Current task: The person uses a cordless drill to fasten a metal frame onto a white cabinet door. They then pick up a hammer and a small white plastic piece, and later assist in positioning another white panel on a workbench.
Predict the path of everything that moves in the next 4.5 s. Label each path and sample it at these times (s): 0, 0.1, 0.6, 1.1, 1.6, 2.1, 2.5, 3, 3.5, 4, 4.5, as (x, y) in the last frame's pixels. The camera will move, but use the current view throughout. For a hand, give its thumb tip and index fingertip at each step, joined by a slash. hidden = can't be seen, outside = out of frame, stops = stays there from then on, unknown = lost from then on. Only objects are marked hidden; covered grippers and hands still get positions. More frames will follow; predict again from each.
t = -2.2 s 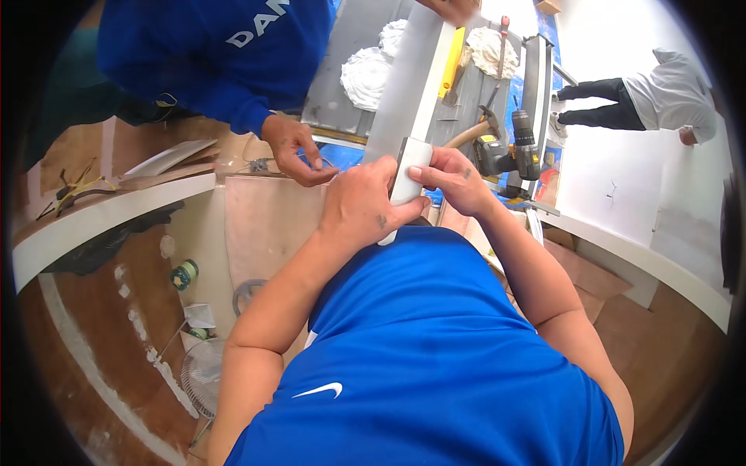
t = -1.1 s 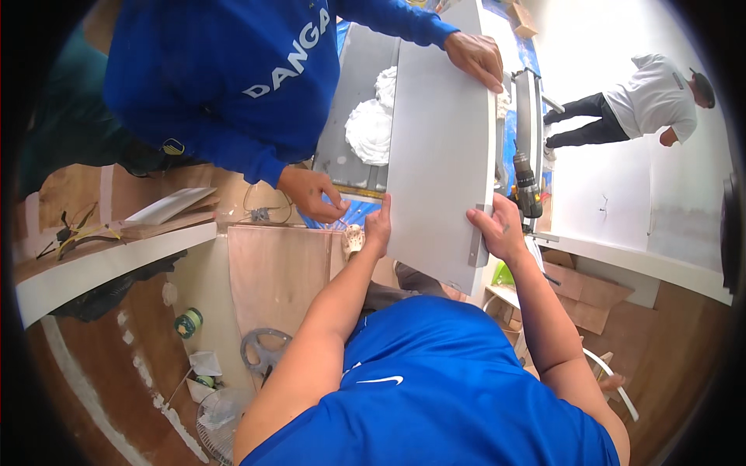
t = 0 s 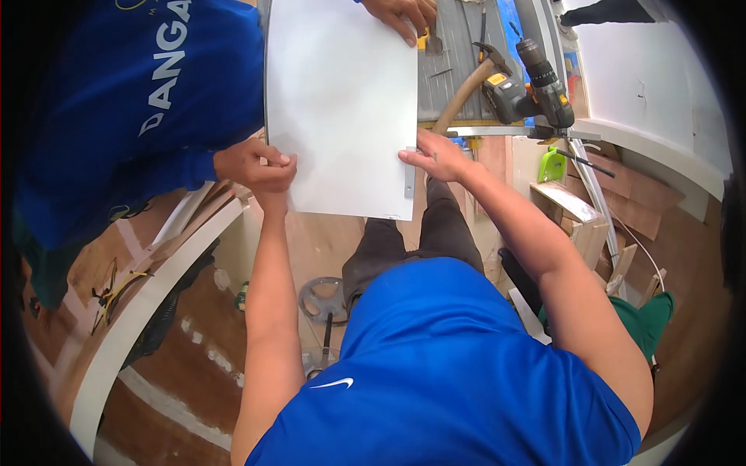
white cabinet door panel: (343, 96) (340, 96) (326, 88) (322, 93) (329, 90) stops
black and yellow cordless drill: (536, 91) (536, 91) (536, 91) (536, 91) (536, 91) (536, 91) (536, 91) (536, 91) (538, 80) (603, 147) (567, 213)
small metal frame bracket: (410, 174) (407, 169) (393, 166) (390, 171) (390, 165) stops
small dark screw: hidden hidden hidden hidden hidden hidden (444, 163) (461, 160) (459, 169) (457, 178) (454, 185)
left hand: (280, 156)/(275, 147) (284, 154)/(282, 146) (272, 152)/(273, 151) (264, 155)/(267, 156) (253, 182)/(258, 188) (369, 162)/(409, 160) (428, 157)/(446, 142) (456, 167)/(463, 142) (447, 199)/(454, 183) (462, 203)/(468, 200) (446, 193)/(449, 180)
right hand: (402, 155)/(400, 136) (397, 152)/(397, 137) (381, 148)/(385, 135) (379, 152)/(382, 144) (410, 152)/(401, 151) (392, 209)/(380, 197) (497, 180)/(485, 165) (524, 125)/(534, 91) (512, 92)/(508, 81) (581, 147)/(566, 118) (556, 207)/(543, 174)

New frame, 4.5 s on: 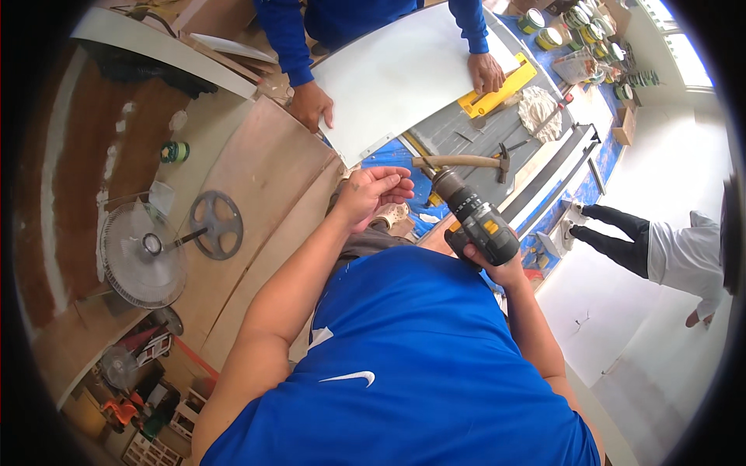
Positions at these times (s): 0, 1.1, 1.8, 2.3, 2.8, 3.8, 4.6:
black and yellow cordless drill: (476, 221) (442, 193) (405, 149) (399, 134) (394, 127) (386, 121) (388, 122)
small dark screw: (407, 178) (399, 157) (395, 155) hidden hidden hidden hidden
left hand: (398, 174)/(407, 174) (386, 148)/(395, 154) (392, 149)/(399, 153) (387, 153)/(396, 154) (378, 150)/(385, 161) (343, 141)/(346, 168) (345, 141)/(347, 169)
right hand: (462, 250)/(471, 224) (435, 235)/(445, 205) (410, 191)/(418, 150) (407, 182)/(412, 140) (401, 174)/(409, 136) (395, 157)/(412, 130) (398, 156)/(414, 132)

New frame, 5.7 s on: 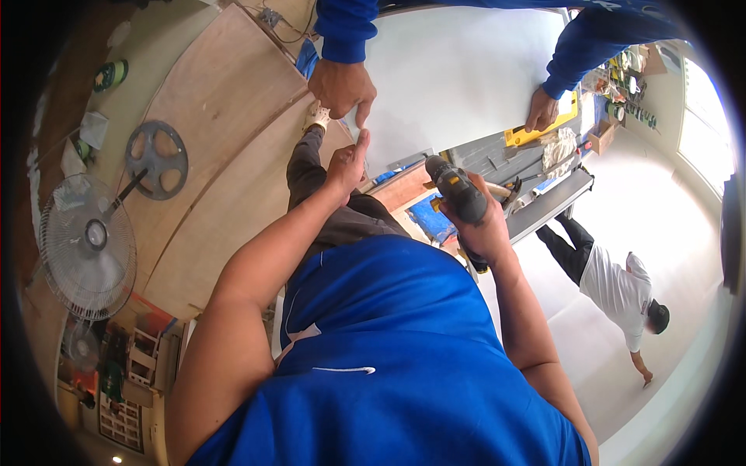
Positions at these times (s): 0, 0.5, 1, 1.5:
black and yellow cordless drill: (458, 191) (454, 193) (461, 201) (449, 270)
left hand: (367, 131)/(359, 166) (368, 129)/(360, 165) (327, 150)/(337, 153) (390, 204)/(391, 196)
right hand: (442, 208)/(460, 174) (442, 213)/(456, 171) (448, 220)/(467, 176) (436, 289)/(452, 246)

